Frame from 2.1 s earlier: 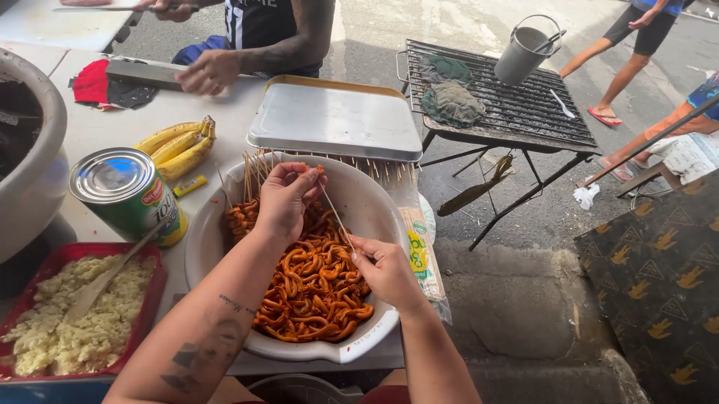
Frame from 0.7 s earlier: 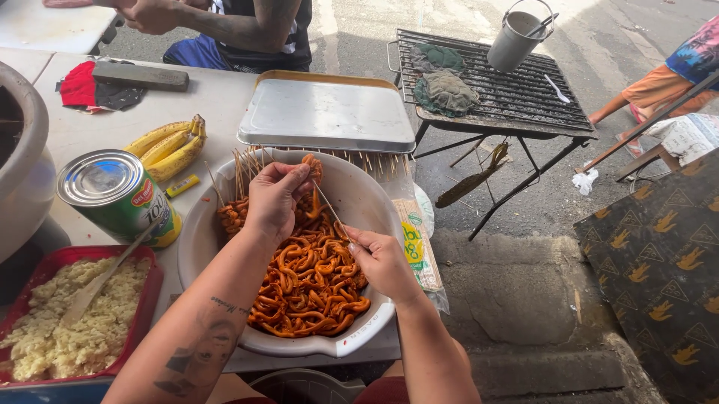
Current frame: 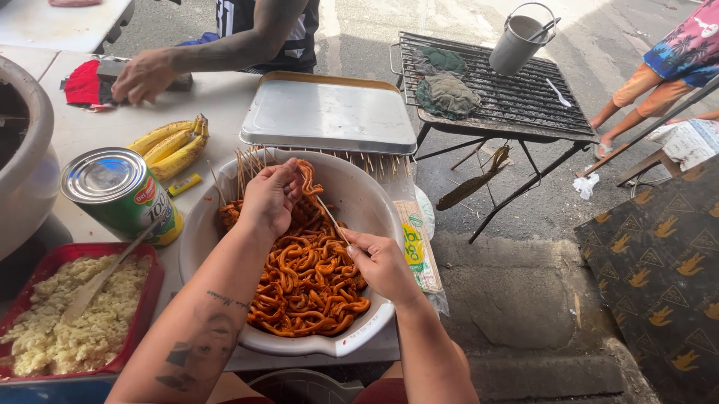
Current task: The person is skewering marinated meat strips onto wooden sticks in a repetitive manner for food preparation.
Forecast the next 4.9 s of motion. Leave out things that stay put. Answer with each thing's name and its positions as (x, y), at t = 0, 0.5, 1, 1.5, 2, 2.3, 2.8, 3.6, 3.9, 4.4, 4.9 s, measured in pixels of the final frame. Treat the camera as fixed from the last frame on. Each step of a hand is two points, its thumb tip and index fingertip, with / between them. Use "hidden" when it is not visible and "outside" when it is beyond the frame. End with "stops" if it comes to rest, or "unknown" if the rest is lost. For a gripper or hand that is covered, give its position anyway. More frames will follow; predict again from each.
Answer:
orange marinated meat strip: (308, 180) (316, 182) (320, 185) (320, 193) (316, 191) (316, 189) (314, 191) (317, 189) (322, 193) stops
left hand: (294, 159)/(287, 169) (310, 168)/(305, 165) (319, 170)/(311, 175) (314, 167)/(310, 177) (304, 166)/(291, 164) (301, 169)/(299, 162) (299, 164)/(288, 164) (309, 168)/(302, 169) (323, 172)/(315, 177) (305, 161)/(310, 177) (303, 170)/(294, 166)

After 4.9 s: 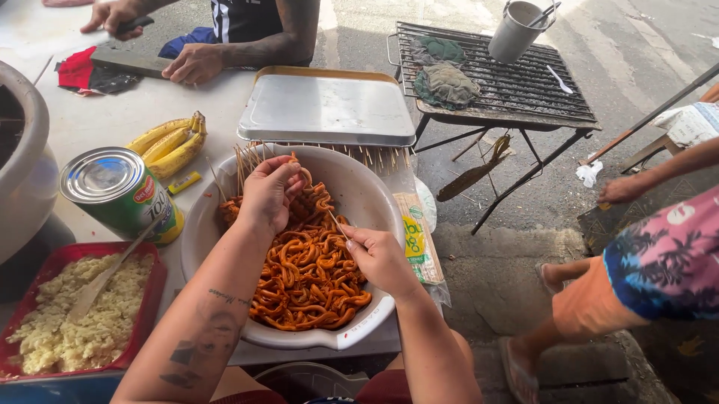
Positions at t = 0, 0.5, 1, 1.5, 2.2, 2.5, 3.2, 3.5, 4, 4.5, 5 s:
wooden skewer: (326, 206) (327, 208) (329, 206) (328, 206) (331, 206) (336, 200) (343, 200) (339, 203) (340, 200) (343, 200) (373, 187)
orange marinated meat strip: (316, 192) (318, 191) (322, 194) (319, 192) (324, 195) (336, 200) (342, 196) (340, 203) (340, 201) (343, 200) (373, 187)
left hand: (299, 164)/(290, 161) (304, 164)/(298, 168) (318, 168)/(310, 169) (297, 158)/(288, 161) (313, 164)/(305, 172) (334, 176)/(325, 181) (350, 192)/(341, 181) (333, 177)/(335, 184) (352, 197)/(343, 192) (361, 212)/(350, 194) (325, 266)/(333, 261)
right hand: (350, 240)/(339, 225) (350, 241)/(339, 226) (348, 240)/(338, 226) (350, 240)/(339, 224) (349, 242)/(337, 225) (351, 239)/(340, 220) (356, 233)/(346, 221) (354, 236)/(344, 226) (354, 233)/(346, 224) (354, 234)/(349, 229) (372, 226)/(367, 219)

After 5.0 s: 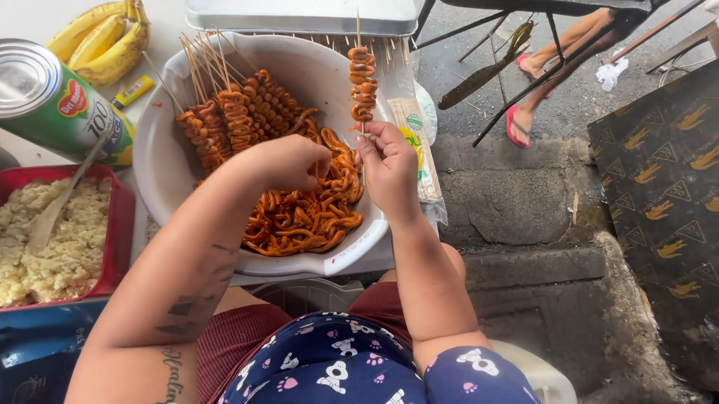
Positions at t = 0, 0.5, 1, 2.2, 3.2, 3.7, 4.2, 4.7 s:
wooden skewer: (362, 85) (367, 86) (364, 85) (309, 114) (307, 115) (305, 115) (310, 113) (295, 116)
orange marinated meat strip: (362, 85) (367, 86) (364, 85) (312, 119) (311, 121) (310, 122) (316, 123) (304, 127)
orange marinated meat strip: hidden hidden hidden (251, 58) (268, 56) (279, 71) (298, 83) (265, 86)
left hand: (311, 184)/(320, 178) (324, 151)/(331, 146) (300, 181)/(334, 145) (250, 48)/(230, 53) (264, 58)/(248, 57) (261, 53)/(247, 69) (282, 60)/(275, 78) (250, 58)/(229, 61)
right hand: (362, 136)/(356, 128) (363, 137)/(359, 127) (363, 136)/(358, 127) (337, 162)/(333, 151) (334, 161)/(330, 154) (334, 161)/(330, 153) (340, 155)/(332, 151) (334, 161)/(321, 157)

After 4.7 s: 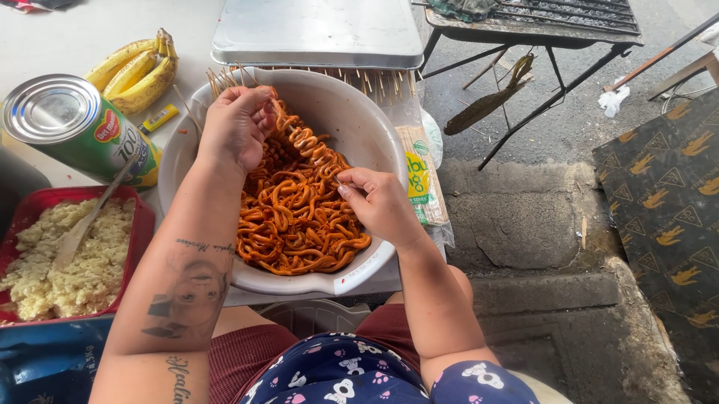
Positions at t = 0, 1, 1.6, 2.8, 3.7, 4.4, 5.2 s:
wooden skewer: (309, 144) (315, 135) (306, 139) (326, 132) (320, 133) (351, 111) (324, 127)
orange marinated meat strip: (317, 154) (323, 146) (318, 152) (333, 147) (331, 148) (355, 131) (336, 146)
orange marinated meat strip: (282, 116) (297, 103) (282, 103) (311, 106) (304, 107) (345, 83) (305, 100)
left hand: (269, 91)/(250, 94) (289, 95)/(282, 97) (269, 85)/(263, 94) (300, 101)/(312, 98) (282, 111)/(291, 110) (324, 174)/(334, 167) (332, 120)/(326, 108)
right hand: (345, 185)/(333, 181) (347, 181)/(338, 175) (345, 184)/(336, 178) (351, 177)/(346, 171) (351, 179)/(344, 173) (358, 169)/(355, 164) (347, 173)/(338, 169)

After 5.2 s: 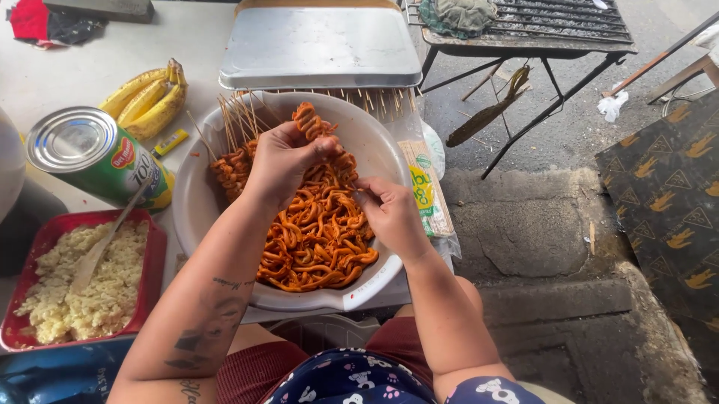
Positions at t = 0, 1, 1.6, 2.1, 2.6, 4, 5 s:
wooden skewer: (329, 147) (380, 123) (393, 118) (402, 121) (350, 124) (318, 141) (318, 141)
orange marinated meat strip: (342, 165) (379, 145) (387, 140) (394, 140) (355, 142) hidden hidden
orange marinated meat strip: (311, 122) (375, 93) (389, 86) (401, 87) (336, 98) hidden hidden
left hand: (337, 140)/(331, 129) (339, 177)/(335, 177) (350, 278)/(356, 265) (382, 197)/(371, 189) (322, 290)/(324, 271) (279, 253)/(279, 228) (356, 220)/(359, 217)
right hand: (353, 190)/(345, 187) (380, 180)/(376, 172) (385, 178)/(382, 167) (388, 175)/(384, 164) (369, 175)/(365, 165) (442, 244)/(438, 241) (450, 301)/(457, 291)

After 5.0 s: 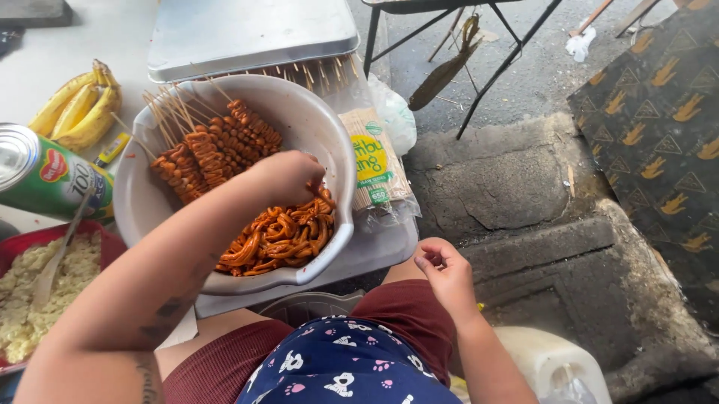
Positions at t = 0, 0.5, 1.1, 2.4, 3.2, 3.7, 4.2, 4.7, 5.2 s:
wooden skewer: hidden (387, 201) (397, 220) (249, 130) (254, 132) (254, 135) (253, 141) stops
orange marinated meat strip: (318, 191) (323, 155) (310, 155) (215, 100) (230, 99) (234, 104) (232, 117) stops
left hand: (309, 195)/(312, 192) (323, 173)/(303, 166) (302, 173)/(303, 170) (216, 96)/(197, 94) (219, 93)/(215, 99) (227, 99)/(217, 108) (207, 99)/(202, 110) (211, 102)/(205, 97) (220, 97)/(216, 103)
right hand: (417, 259)/(423, 249) (391, 218)/(396, 211) (392, 263)/(386, 257) (291, 179)/(275, 160) (291, 175)/(274, 157) (293, 177)/(276, 163) stops

